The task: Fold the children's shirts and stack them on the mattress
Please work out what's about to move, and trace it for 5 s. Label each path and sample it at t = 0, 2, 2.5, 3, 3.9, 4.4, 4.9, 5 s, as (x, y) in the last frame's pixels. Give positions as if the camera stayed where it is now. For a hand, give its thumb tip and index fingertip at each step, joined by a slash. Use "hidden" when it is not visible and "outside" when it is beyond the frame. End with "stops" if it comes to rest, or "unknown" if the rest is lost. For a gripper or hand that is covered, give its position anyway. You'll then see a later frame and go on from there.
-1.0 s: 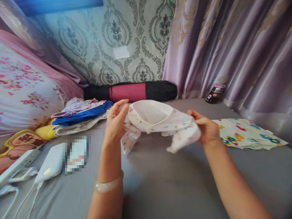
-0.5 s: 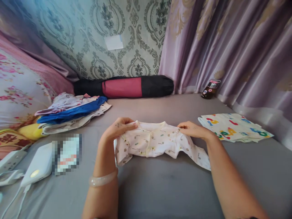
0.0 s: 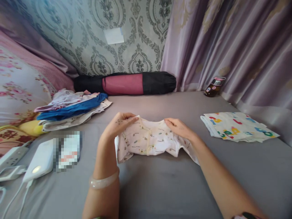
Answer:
white patterned long-sleeved baby shirt: (152, 138) (154, 107) (153, 97) (151, 107) (151, 110) (150, 105) (152, 141) (149, 156)
left hand: (139, 118)/(139, 122) (127, 78)/(126, 79) (130, 76)/(129, 77) (129, 75)/(128, 79) (133, 68)/(133, 74) (127, 68)/(128, 71) (80, 61)/(88, 60) (111, 77)/(112, 77)
right hand: (165, 122)/(162, 123) (176, 75)/(176, 77) (179, 74)/(177, 77) (174, 78)/(173, 83) (174, 75)/(172, 76) (183, 69)/(178, 71) (217, 67)/(200, 65) (188, 80)/(180, 83)

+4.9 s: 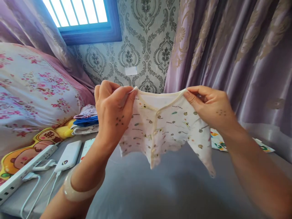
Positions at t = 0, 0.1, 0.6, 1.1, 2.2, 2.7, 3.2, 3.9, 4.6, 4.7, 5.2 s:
white patterned long-sleeved baby shirt: (157, 128) (155, 143) (155, 149) (154, 142) (153, 138) stops
left hand: (136, 93)/(136, 92) (139, 97)/(138, 98) (145, 126)/(145, 126) (144, 122)/(145, 122) unknown
right hand: (184, 95)/(180, 93) (177, 100)/(174, 101) (166, 128)/(166, 128) (165, 124)/(164, 124) (166, 121)/(168, 125) (177, 132)/(180, 135) (189, 134)/(188, 134) (164, 125)/(162, 126) (155, 125)/(157, 122) (155, 125)/(157, 122) (158, 138)/(157, 133)

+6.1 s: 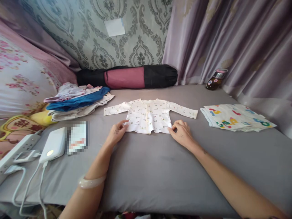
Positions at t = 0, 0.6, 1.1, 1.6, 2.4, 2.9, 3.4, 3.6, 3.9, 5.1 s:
left hand: (128, 125)/(129, 122) (126, 126)/(127, 125) (153, 136)/(155, 129) (152, 138)/(156, 132) (137, 127)/(135, 127) (137, 128)/(138, 125) (138, 127)/(138, 123) (141, 128)/(140, 121) (148, 134)/(149, 126) unknown
right hand: (170, 128)/(173, 131) (174, 127)/(173, 124) (153, 124)/(152, 118) (149, 107)/(151, 103) (145, 125)/(144, 117) (136, 119)/(133, 115) (136, 118)/(135, 113) (143, 118)/(143, 111) (154, 121)/(154, 114) (167, 115)/(164, 113)

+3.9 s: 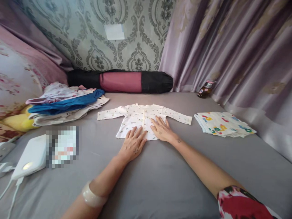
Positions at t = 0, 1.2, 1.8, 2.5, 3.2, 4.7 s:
right hand: (151, 126)/(151, 119) (164, 120)/(161, 119) (188, 115)/(186, 114) (184, 106)/(182, 107) (179, 93)/(177, 93) (158, 96)/(156, 97)

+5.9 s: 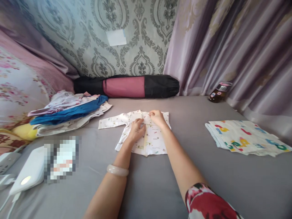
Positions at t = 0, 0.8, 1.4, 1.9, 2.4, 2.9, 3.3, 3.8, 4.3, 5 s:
left hand: (144, 126)/(145, 120) (143, 127)/(145, 123) (143, 127)/(145, 123) (144, 125)/(145, 121) (142, 125)/(144, 124) (138, 124)/(140, 122) (135, 123)/(138, 121) (126, 120)/(129, 118) (106, 123)/(101, 123) (103, 117)/(102, 117)
right hand: (151, 115)/(147, 115) (146, 121)/(150, 116) (159, 119)/(164, 114) (158, 118)/(164, 113) (153, 116)/(158, 112) (150, 117)/(155, 113) unknown

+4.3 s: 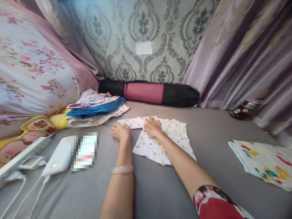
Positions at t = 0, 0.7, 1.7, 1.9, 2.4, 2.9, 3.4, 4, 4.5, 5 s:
left hand: (125, 125)/(120, 124) (123, 118)/(122, 119) (158, 117)/(157, 116) (168, 124)/(166, 118) (147, 129)/(146, 121) (145, 128)/(145, 127) (144, 130)/(143, 128) (141, 134)/(142, 128) (139, 133)/(141, 129) (142, 126)/(143, 123)
right hand: (145, 124)/(146, 119) (146, 125)/(145, 122) (169, 122)/(164, 123) (173, 120)/(165, 121) (168, 125)/(166, 122) (171, 128)/(171, 127) (159, 128)/(160, 122) (156, 130)/(158, 124) (145, 124)/(146, 118) (145, 124)/(145, 119)

